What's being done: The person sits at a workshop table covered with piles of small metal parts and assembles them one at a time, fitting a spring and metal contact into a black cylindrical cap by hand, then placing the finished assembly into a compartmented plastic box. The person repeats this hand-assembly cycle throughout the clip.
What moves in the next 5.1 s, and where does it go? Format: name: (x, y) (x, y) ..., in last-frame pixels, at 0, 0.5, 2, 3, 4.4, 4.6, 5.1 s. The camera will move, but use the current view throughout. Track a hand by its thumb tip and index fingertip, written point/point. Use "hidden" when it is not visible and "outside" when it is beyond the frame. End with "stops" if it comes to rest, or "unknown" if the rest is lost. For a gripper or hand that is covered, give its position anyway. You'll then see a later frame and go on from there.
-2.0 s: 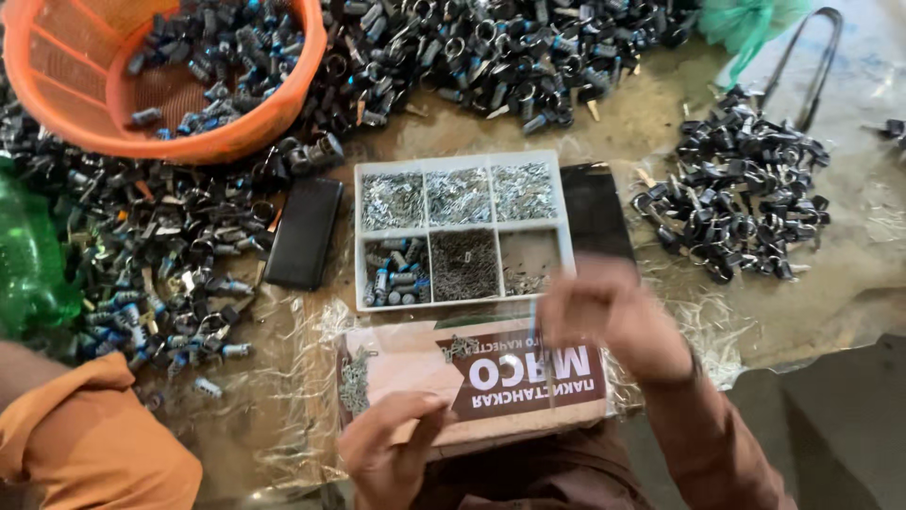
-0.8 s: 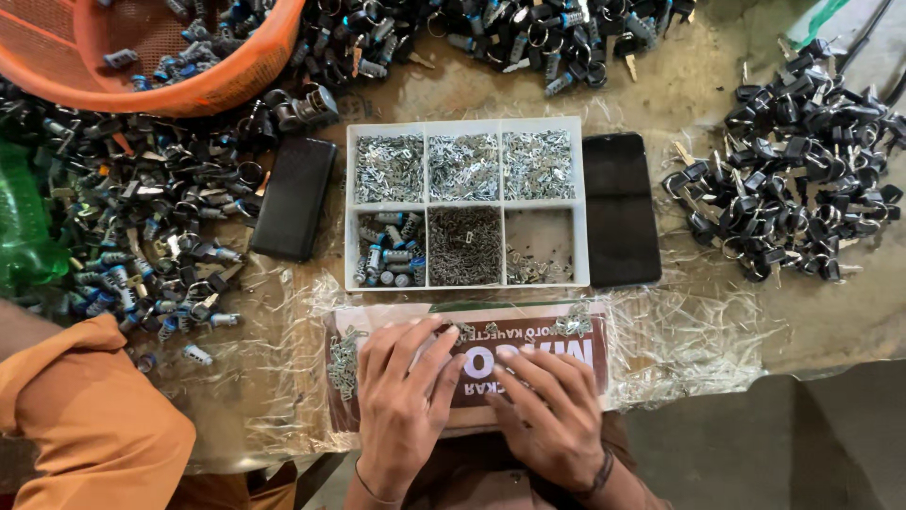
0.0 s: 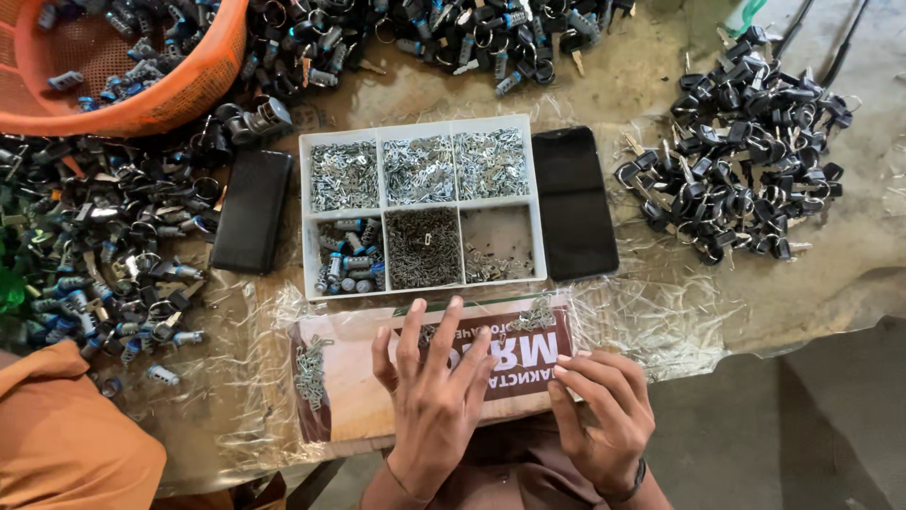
grey lock cylinder with blue end: hidden hidden hidden (450, 286) (408, 262) (417, 259) (415, 255)
left hand: (493, 360)/(486, 333) (446, 303)/(431, 296) (375, 242)/(365, 229) (435, 290)/(420, 256) (431, 266)/(402, 231) (429, 264)/(409, 233) (431, 266)/(404, 228)
right hand: (554, 377)/(562, 369) (545, 336)/(553, 318) (459, 330)/(460, 315) (469, 280)/(463, 260) (445, 252)/(442, 249) (449, 257)/(450, 252) (438, 261)/(430, 229)

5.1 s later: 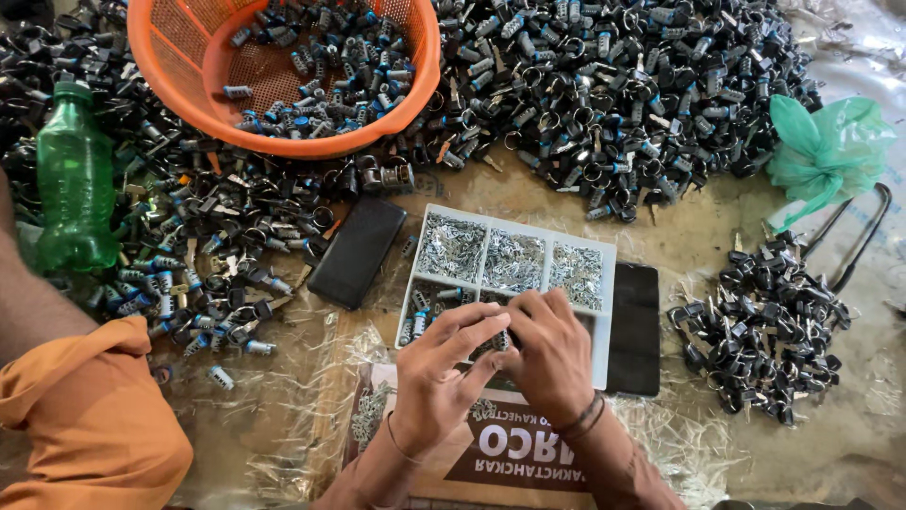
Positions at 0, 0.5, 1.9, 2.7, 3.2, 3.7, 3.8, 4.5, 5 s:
right hand: (498, 343)/(504, 316) (515, 347)/(514, 342) (529, 344)/(532, 335) (524, 330)/(526, 323) (519, 346)/(518, 340) (509, 327)/(508, 312) (512, 324)/(513, 312) (518, 344)/(520, 339) (520, 343)/(522, 337)

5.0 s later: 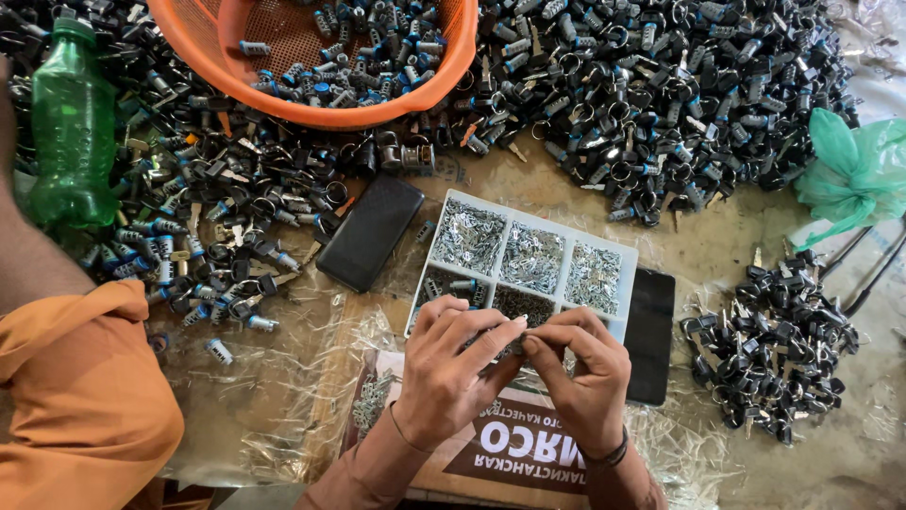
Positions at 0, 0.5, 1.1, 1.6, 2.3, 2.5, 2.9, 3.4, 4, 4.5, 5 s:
left hand: (520, 355)/(520, 320) (514, 343)/(505, 309) (512, 343)/(509, 308) (515, 347)/(513, 310) (522, 359)/(516, 317) (520, 361)/(516, 320) (523, 357)/(520, 320) (524, 360)/(520, 323) (526, 363)/(517, 322) (525, 363)/(516, 325) (528, 364)/(523, 327)
right hand: (530, 340)/(533, 334) (518, 324)/(525, 307) (526, 332)/(537, 315) (532, 330)/(539, 319) (534, 342)/(529, 337) (533, 342)/(531, 339) (534, 343)/(533, 341) (542, 344)/(536, 349) (534, 343)/(529, 346) (536, 349)/(529, 348) (538, 352)/(533, 348)

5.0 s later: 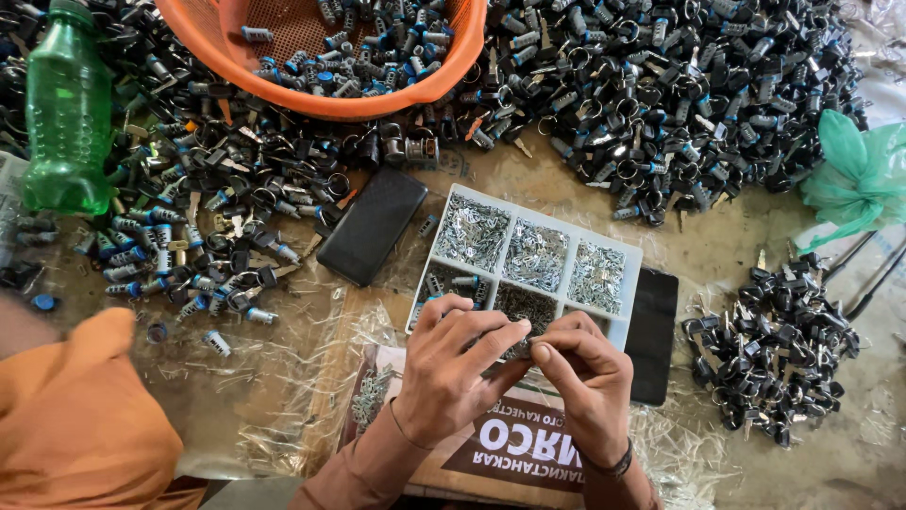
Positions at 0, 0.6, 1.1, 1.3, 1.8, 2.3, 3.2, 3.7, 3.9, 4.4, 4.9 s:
grey lock cylinder with blue end: (518, 347) (518, 343) (517, 340) (515, 336) (471, 332) (462, 304) outside (503, 503) (498, 497) outside outside
pair of black-headed keys on a ring: hidden hidden hidden hidden hidden (775, 365) (655, 435) stops
left hand: (529, 361)/(526, 324) (518, 356)/(531, 323) (522, 350)/(516, 319) (516, 353)/(511, 317) (483, 357)/(470, 311) (476, 318)/(461, 285) outside/(535, 495) outside/(504, 483) outside/(498, 479) outside/(535, 498) outside/(532, 507)
right hand: (539, 350)/(534, 345) (530, 353)/(536, 339) (540, 333)/(546, 322) (528, 331)/(535, 307) (727, 326)/(745, 312) (733, 345)/(751, 335) (648, 440)/(662, 439) (546, 484)/(582, 453) (514, 501)/(574, 441) outside/(580, 509) outside

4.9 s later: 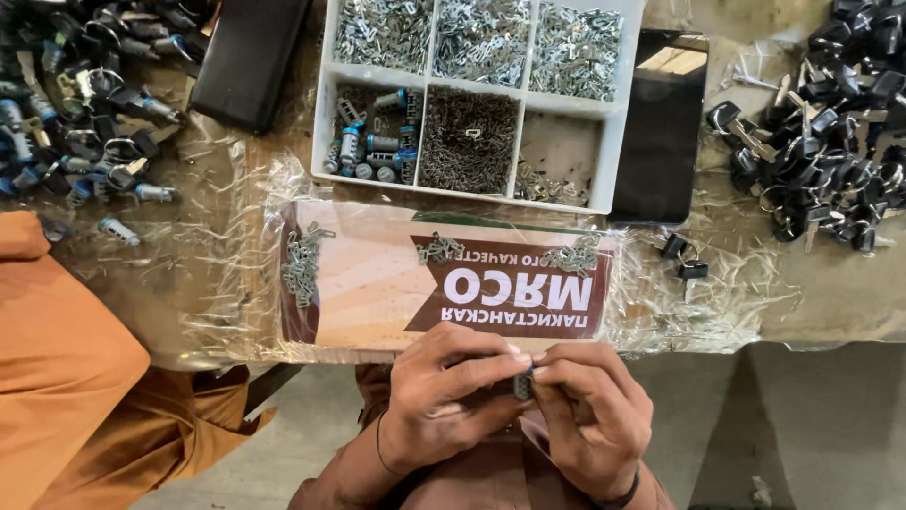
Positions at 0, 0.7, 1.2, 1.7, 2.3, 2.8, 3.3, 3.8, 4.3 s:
grey lock cylinder with blue end: (522, 382) (354, 355) (374, 348) (406, 364) (487, 387) (496, 372) (331, 346) (368, 341) (461, 370)
left hand: (525, 402)/(523, 357) (375, 371)/(334, 336) (394, 365)/(357, 328) (425, 382)/(392, 345) (498, 406)/(477, 362) (500, 392)/(488, 353) (357, 361)/(312, 330) (388, 358)/(348, 324) (474, 392)/(451, 347)
right hand: (536, 374)/(546, 367) (392, 324)/(388, 273) (464, 350)/(461, 325) (478, 369)/(460, 352) (517, 382)/(518, 373) (527, 367)/(528, 339) (360, 292)/(350, 242) (460, 364)/(445, 338) (499, 374)/(507, 365)

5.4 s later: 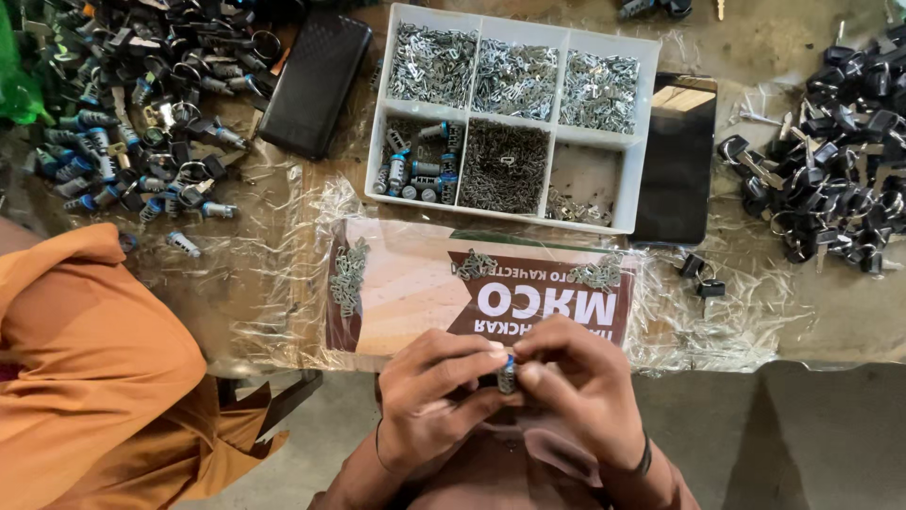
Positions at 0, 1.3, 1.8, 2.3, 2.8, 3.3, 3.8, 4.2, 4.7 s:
grey lock cylinder with blue end: (507, 374) (501, 374) (510, 377) (518, 374) (518, 374) (458, 357) (505, 378) (518, 379) (523, 372)
left hand: (509, 390)/(498, 352) (512, 393)/(492, 354) (520, 402)/(500, 355) (516, 395)/(514, 353) (513, 391)/(510, 355) (473, 377)/(447, 337) (514, 400)/(497, 358) (521, 394)/(509, 356) (525, 393)/(515, 354)
right hand: (526, 363)/(520, 346) (518, 399)/(518, 383) (531, 383)/(537, 373) (536, 388)/(566, 388) (545, 384)/(550, 357) (479, 324)/(493, 273) (531, 403)/(532, 396) (534, 400)/(543, 389) (535, 407)/(536, 384)

